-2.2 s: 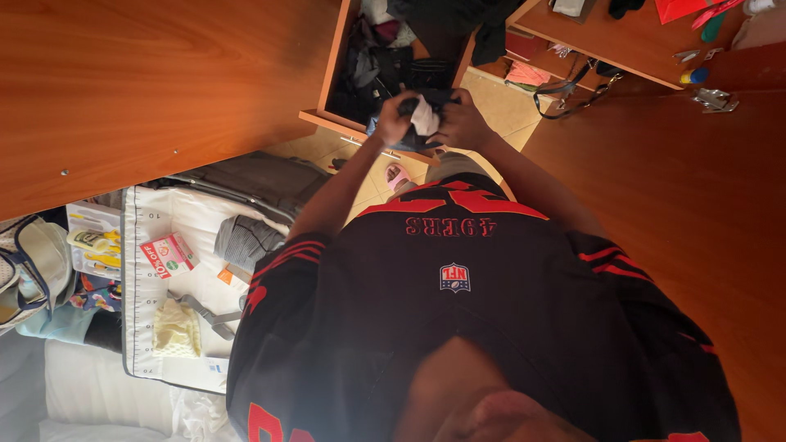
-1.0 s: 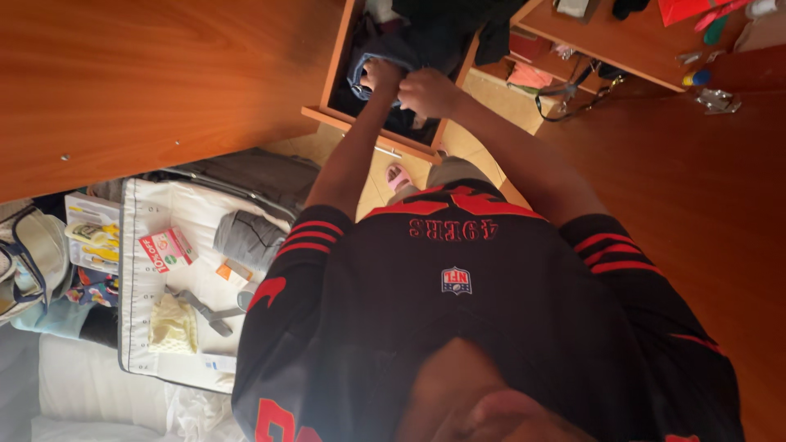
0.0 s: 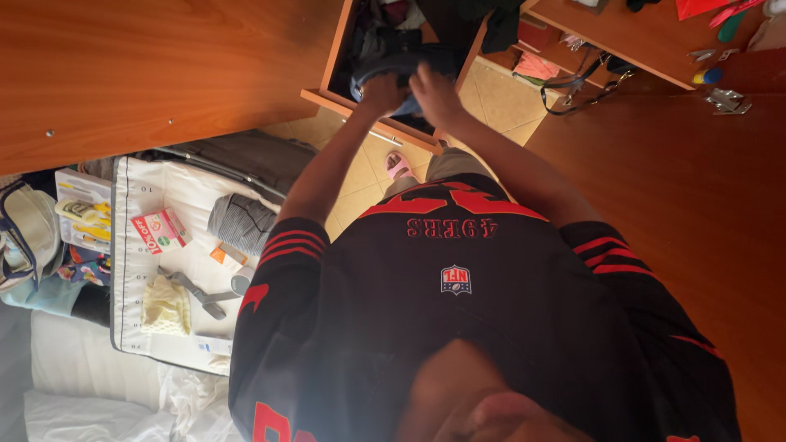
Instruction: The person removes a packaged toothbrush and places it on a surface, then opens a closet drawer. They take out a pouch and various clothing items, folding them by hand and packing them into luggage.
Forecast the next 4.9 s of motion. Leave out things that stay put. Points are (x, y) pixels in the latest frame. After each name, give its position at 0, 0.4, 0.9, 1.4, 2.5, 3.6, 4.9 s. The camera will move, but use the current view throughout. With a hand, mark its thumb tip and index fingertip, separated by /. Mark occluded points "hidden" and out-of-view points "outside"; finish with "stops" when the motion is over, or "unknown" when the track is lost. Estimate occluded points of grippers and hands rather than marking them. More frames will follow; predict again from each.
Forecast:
navy blue zip pouch: (399, 74) (396, 71) (395, 56) (395, 65) (396, 62) (363, 73) (336, 75)
left hand: (406, 92)/(401, 83) (394, 112)/(380, 84) (378, 88)/(381, 54) (351, 81)/(343, 58) (345, 60)/(344, 69) (335, 40)/(338, 53) (271, 64)/(276, 84)
right hand: (418, 96)/(412, 84) (419, 93)/(414, 83) (435, 51)/(426, 54) (428, 44)/(423, 45) (430, 42)/(423, 43) (357, 43)/(365, 33) unknown

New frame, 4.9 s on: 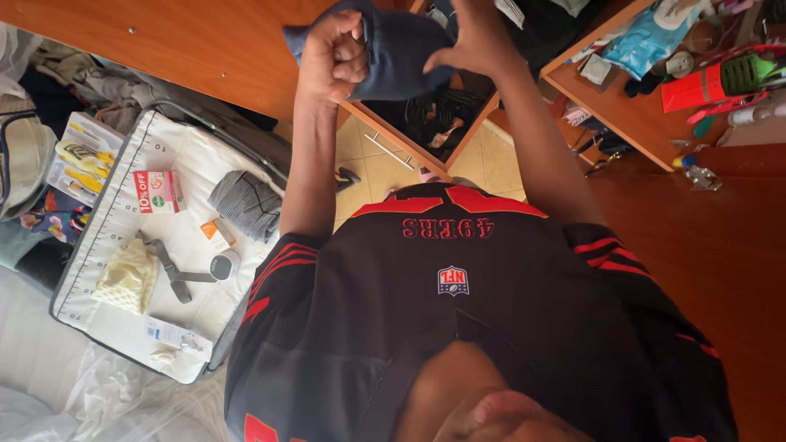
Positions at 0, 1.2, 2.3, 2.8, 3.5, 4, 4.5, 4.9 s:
navy blue zip pouch: (391, 54) (331, 91) (215, 126) (176, 131) stops
left hand: (345, 15)/(341, 36) (316, 95)/(305, 74) (224, 155)/(200, 136) (316, 68)/(312, 64) (408, 108)/(411, 96) (403, 72)/(402, 65) (416, 37)/(416, 41) (442, 100)/(442, 87)

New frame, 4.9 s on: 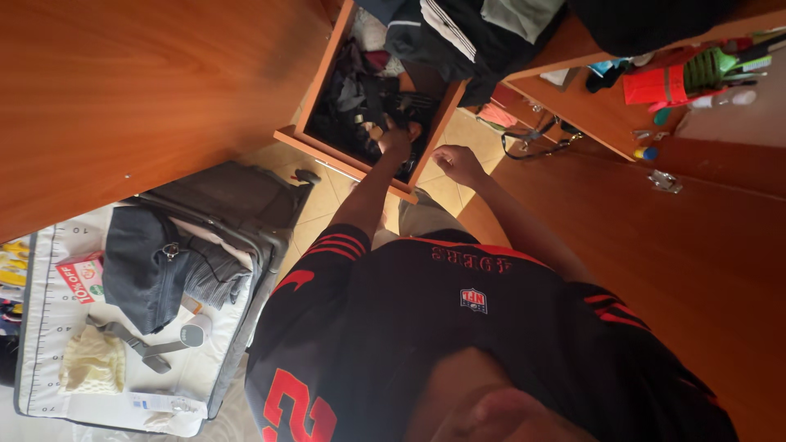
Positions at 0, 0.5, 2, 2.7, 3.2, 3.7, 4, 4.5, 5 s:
black pinstriped socks: (403, 113) (393, 139) (295, 127) (274, 105) (322, 118) (335, 109) (329, 127) (328, 123) (344, 140)
left hand: (409, 143)/(407, 130) (406, 134)/(400, 124) (303, 48)/(307, 35) (293, 45)/(286, 40) (342, 86)/(322, 59) (335, 75)/(324, 52) (332, 92)/(333, 74) (349, 77)/(350, 77) (343, 72)/(351, 60)
right hand: (435, 159)/(433, 156) (427, 151)/(426, 148) (388, 87)/(375, 73) (374, 33)/(366, 23) (364, 29)/(359, 14) (352, 51)/(349, 36) (356, 48)/(348, 38) (343, 76)/(342, 67) (347, 68)/(336, 61)

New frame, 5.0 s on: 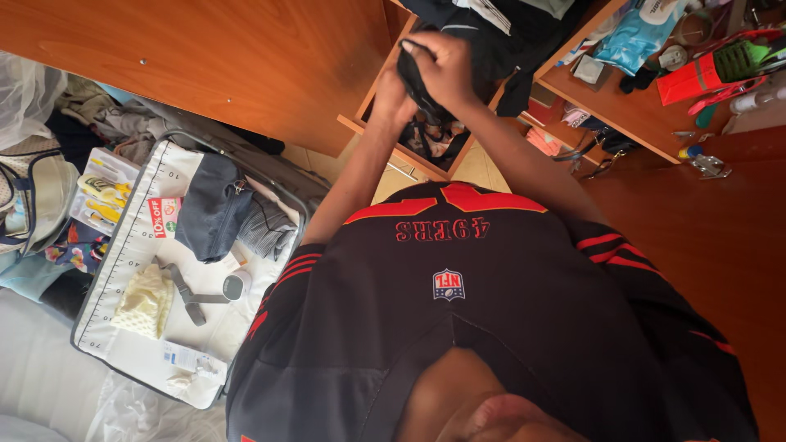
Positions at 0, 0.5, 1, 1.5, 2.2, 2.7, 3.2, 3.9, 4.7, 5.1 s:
black pinstriped socks: (418, 83) (408, 61) (370, 62) (381, 61) (411, 74) (404, 78) (416, 74) (422, 42) (410, 56) (395, 75)
left hand: (409, 55)/(418, 44) (417, 26)/(429, 15) (399, 13)/outside (411, 21)/(421, 5) (420, 65)/(421, 44) (422, 90)/(422, 66) (398, 127)/(407, 108) (391, 82)/(398, 78) (400, 57)/(401, 43) (402, 71)/(387, 69)
right hand: (419, 41)/(411, 32) (386, 77)/(380, 73) (362, 144)/(357, 137) (408, 10)/(407, 14) outside outside/(425, 4) unknown

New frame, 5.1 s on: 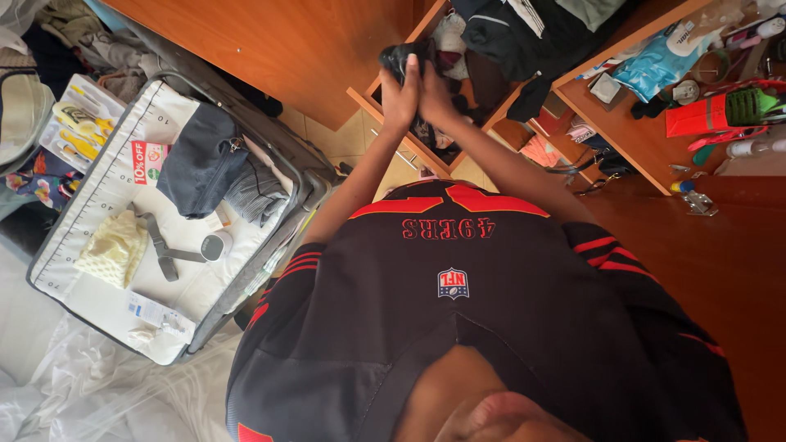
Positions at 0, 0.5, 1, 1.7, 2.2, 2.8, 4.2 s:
black pinstriped socks: (405, 64) (402, 86) (269, 127) (237, 181) (236, 200) (267, 175) (239, 223)
left hand: (413, 61)/(398, 57) (394, 72)/(386, 73) (255, 119)/(245, 123) (230, 177)/(224, 185) (228, 194)/(221, 201) (262, 174)/(255, 174) (389, 79)/(391, 72)
right hand: (412, 68)/(418, 63) (408, 83)/(414, 73) (401, 94)/(400, 97) (390, 100)/(391, 108) (396, 90)/(395, 98) (285, 170)/(286, 162) (433, 72)/(430, 64)

